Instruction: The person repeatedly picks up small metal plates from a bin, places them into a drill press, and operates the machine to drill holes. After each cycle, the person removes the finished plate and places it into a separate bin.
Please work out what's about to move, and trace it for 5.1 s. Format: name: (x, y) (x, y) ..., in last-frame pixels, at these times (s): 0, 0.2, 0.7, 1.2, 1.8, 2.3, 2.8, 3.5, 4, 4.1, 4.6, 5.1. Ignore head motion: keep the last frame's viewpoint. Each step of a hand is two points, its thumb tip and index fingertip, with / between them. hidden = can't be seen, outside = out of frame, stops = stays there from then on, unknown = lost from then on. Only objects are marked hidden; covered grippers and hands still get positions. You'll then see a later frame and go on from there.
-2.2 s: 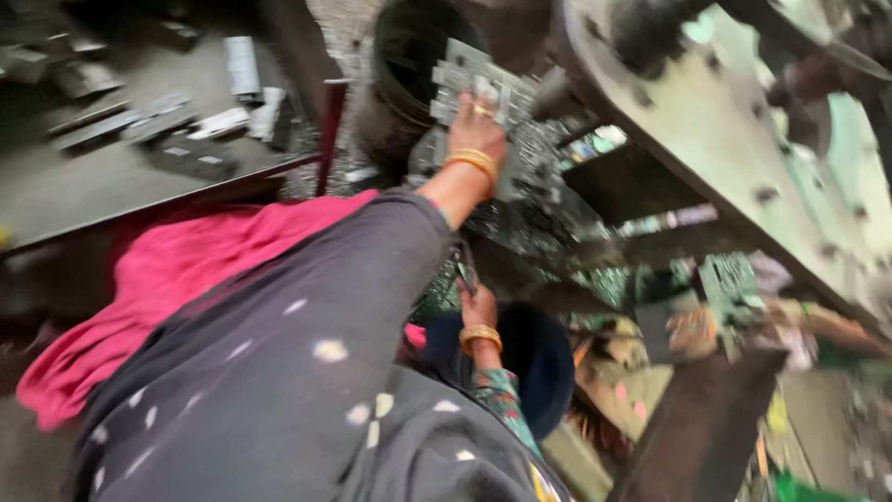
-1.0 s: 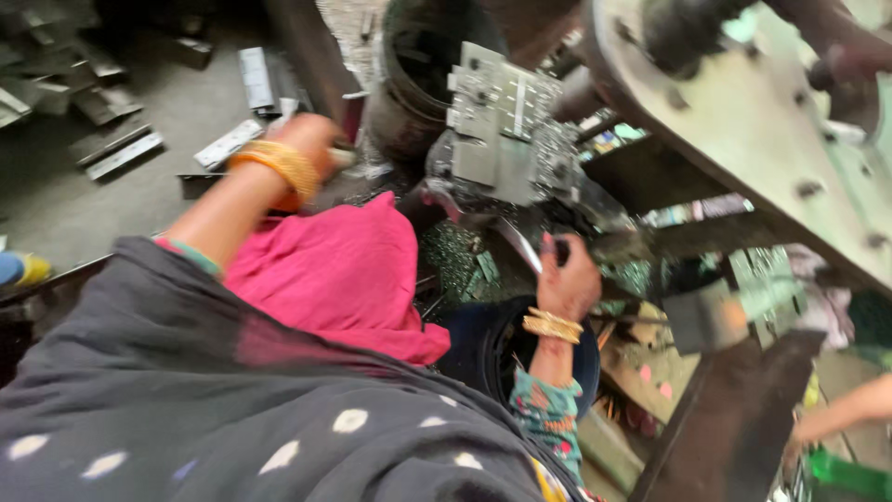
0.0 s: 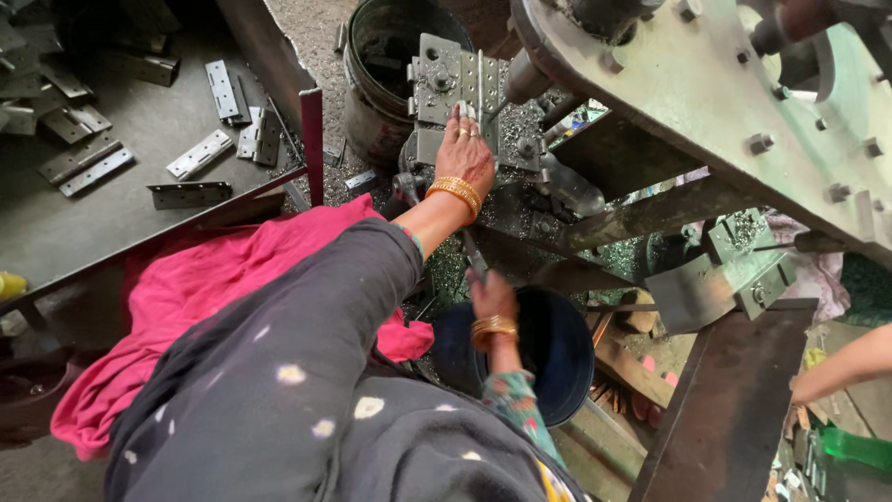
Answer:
metal lever handle: (474, 255) (466, 256) (465, 255) (478, 245) (497, 244) (495, 237) (477, 246) (467, 251) (474, 247) (476, 243) (466, 252) (472, 254)
steel hinge plate: (479, 137) (475, 133) (470, 123) (475, 93) (478, 150) (481, 141) (476, 130) (472, 117) (474, 94) (473, 84) (449, 87) (449, 87)
steel hinge plate: (190, 195) (190, 195) (190, 195) (190, 195) (190, 195) (190, 195) (190, 195) (190, 195) (190, 195) (190, 195) (190, 195) (229, 155)
left hand: (480, 151)/(470, 127) (485, 169)/(467, 144) (467, 148)/(460, 130) (464, 143)/(463, 134) (471, 205)/(468, 152) (480, 165)/(477, 151) (477, 157)/(466, 130) (467, 142)/(459, 133) (467, 144)/(469, 125) (473, 125)/(469, 100) (334, 170)/(335, 169) (225, 170)/(218, 152)
right hand: (469, 267)/(483, 271) (459, 269)/(469, 279) (463, 270)/(474, 285) (476, 266)/(489, 274) (529, 231)/(536, 229) (528, 210)/(532, 217) (477, 257)/(493, 271) (467, 265)/(476, 280) (474, 268)/(484, 278) (478, 266)/(485, 274) (471, 272)/(484, 273) (467, 268)/(477, 278)

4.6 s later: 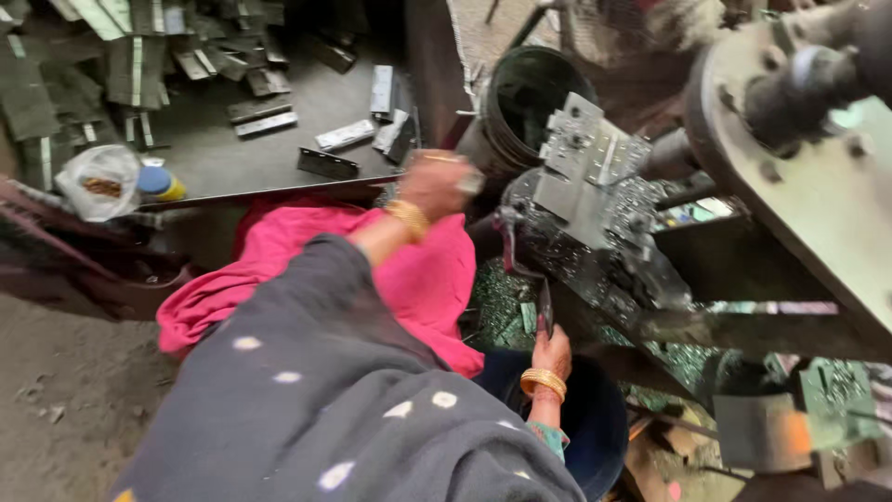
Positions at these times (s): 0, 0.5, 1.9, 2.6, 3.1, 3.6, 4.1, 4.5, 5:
metal lever handle: (544, 300) (549, 304) (539, 297) (559, 290) (574, 288) (579, 294) (557, 297) (560, 291) (547, 296)
steel hinge plate: (328, 165) (384, 143) (592, 179) (600, 162) (590, 203) (593, 197) (599, 187) (602, 177) (605, 158)
left hand: (462, 184)/(463, 184) (376, 154)/(377, 138) (586, 203)/(577, 203) (578, 194)/(573, 186) (568, 217)/(579, 197) (604, 209)/(604, 196) (590, 218)/(581, 216) (588, 207)/(582, 204) (590, 193)/(587, 177)
right hand: (542, 320)/(552, 326) (541, 315)/(544, 328) (534, 308)/(541, 318) (554, 316)/(562, 327) (592, 292)/(606, 299) (598, 292)/(613, 296) (557, 308)/(564, 318) (557, 319)/(563, 325) (541, 313)/(547, 326)

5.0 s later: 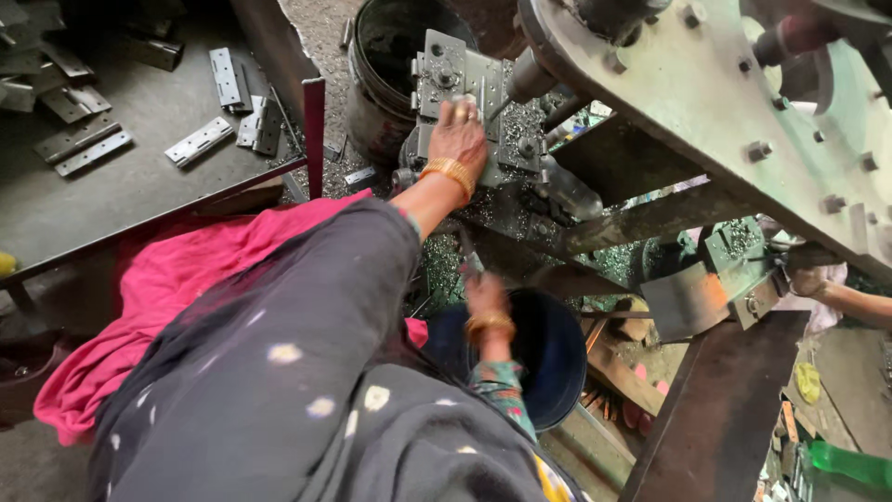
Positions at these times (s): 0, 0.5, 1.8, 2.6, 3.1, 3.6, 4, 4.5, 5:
metal lever handle: (468, 252) (459, 265) (467, 224) (489, 220) (491, 251) (486, 254) (481, 251) (477, 252) (466, 268)
steel hinge plate: (199, 141) (199, 141) (272, 147) (480, 168) (485, 149) (486, 142) (481, 130) (486, 112) (486, 98)
left hand: (474, 140)/(468, 125) (481, 136)/(483, 110) (289, 170)/(277, 141) (456, 166)/(451, 148) (487, 184)/(473, 171) (484, 172)/(468, 163) (482, 159)/(471, 151) (484, 142)/(476, 126) (487, 123)/(485, 99)
right hand: (468, 270)/(478, 280) (462, 276)/(471, 287) (451, 244)/(477, 231) (507, 219)/(535, 192) (492, 270)/(506, 269) (480, 270)/(491, 284) (479, 272)/(490, 285) (472, 276)/(485, 287) (468, 279)/(478, 286)

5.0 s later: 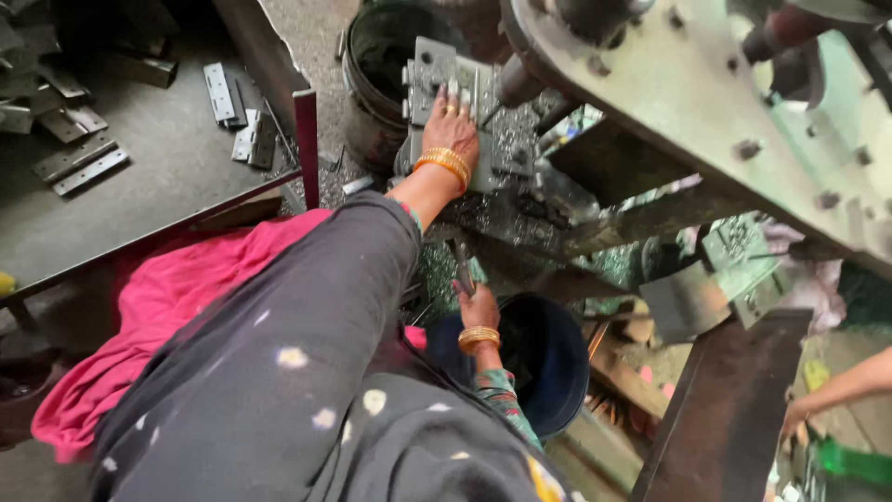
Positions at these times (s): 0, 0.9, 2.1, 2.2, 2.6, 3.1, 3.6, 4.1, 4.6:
metal lever handle: (463, 266) (480, 249) (465, 264) (471, 261) (468, 264) (466, 265) (465, 265) (483, 251) (487, 245)
steel hinge plate: (472, 98) (470, 145) (474, 127) (472, 125) (472, 114) (472, 87) stops
steel hinge plate: (224, 93) (224, 93) (224, 93) (224, 93) (224, 93) (224, 93) (211, 86) (203, 148) (214, 137)
left hand: (475, 122)/(473, 99) (470, 183)/(465, 175) (471, 150)/(462, 136) (469, 146)/(458, 140) (467, 157)/(467, 132) (433, 155)/(436, 129) (224, 82)/(212, 72) (217, 159)/(217, 159) (230, 156)/(221, 152)
right hand: (465, 278)/(476, 284) (499, 240)/(513, 241) (455, 281)/(465, 294) (472, 278)/(481, 288) (469, 279)/(481, 290) (461, 284)/(473, 293) (462, 284)/(470, 285) (480, 268)/(489, 278) (487, 261)/(503, 261)

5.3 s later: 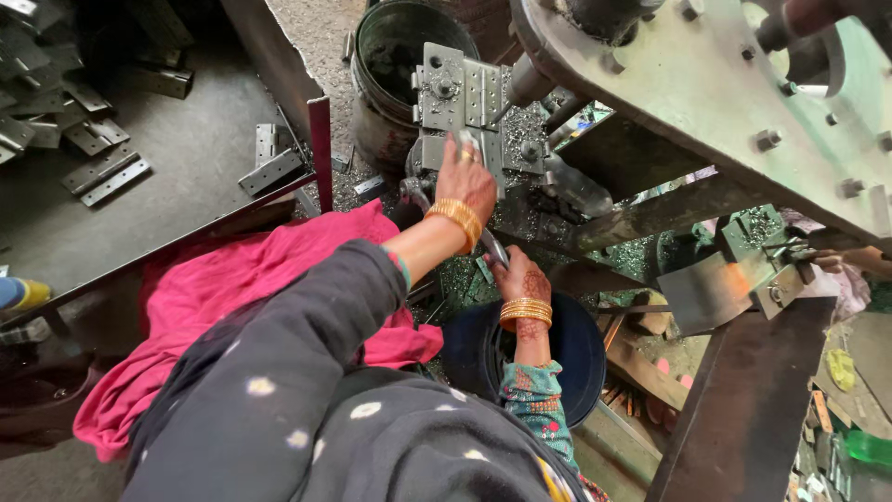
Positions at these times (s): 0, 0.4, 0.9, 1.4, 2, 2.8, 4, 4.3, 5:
metal lever handle: (493, 247) (484, 253) (481, 256) (476, 261) (484, 251) (492, 246) (476, 256) (472, 262) (486, 254)
steel hinge plate: (479, 153) (485, 130) (486, 125) (483, 124) (478, 97) (504, 142) (472, 138) (477, 136) (476, 111)
left hand: (481, 192)/(470, 180) (486, 155)/(477, 134) (489, 168)/(479, 148) (485, 150)/(485, 124) (472, 155)/(470, 135) (505, 162)/(506, 157) (482, 166)/(473, 147) (484, 167)/(474, 147) (476, 150)/(467, 135)
right hand: (486, 258)/(505, 260) (481, 265)/(489, 267) (474, 264)/(483, 274) (469, 271)/(477, 280) (481, 274)/(492, 284) (535, 222)/(545, 219) (479, 269)/(487, 280) (470, 273)/(478, 279) (485, 275)/(497, 283)

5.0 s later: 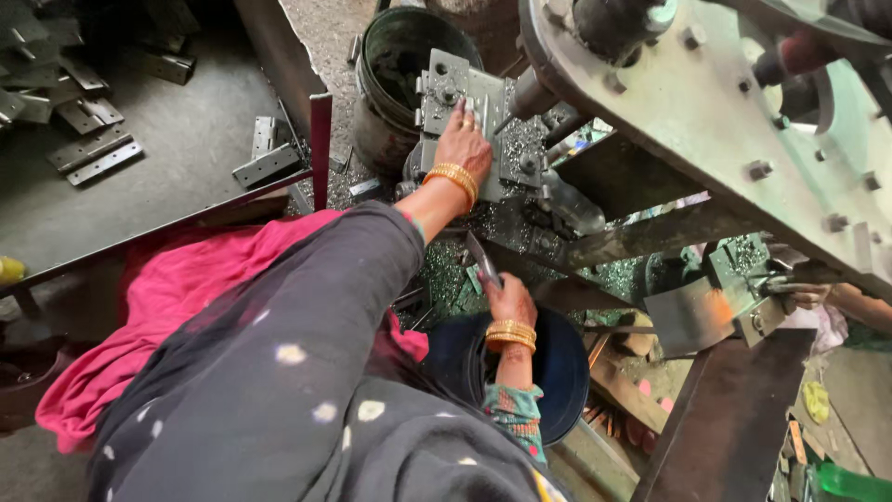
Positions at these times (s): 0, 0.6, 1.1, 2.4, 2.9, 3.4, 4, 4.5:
metal lever handle: (482, 259) (472, 265) (475, 263) (526, 215) hidden hidden (556, 281) (556, 281)
steel hinge plate: (482, 117) (487, 101) (522, 113) stops
steel hinge plate: (96, 155) (96, 155) (96, 155) (217, 169) (366, 225) (445, 245) (452, 270) (464, 279)
left hand: (480, 156)/(471, 140) (487, 144)/(483, 127) (384, 188)/(376, 193) (237, 191)/(233, 191) (389, 228)/(381, 199) (459, 235)/(443, 218) (478, 252)/(452, 228) (475, 293)/(464, 236)
right hand: (481, 280)/(491, 289) (475, 274)/(488, 286) (480, 277)/(497, 280) (552, 192)/(563, 197) (437, 245)/(440, 206) (458, 252)/(455, 202) (483, 258)/(475, 232) (487, 254)/(478, 236)

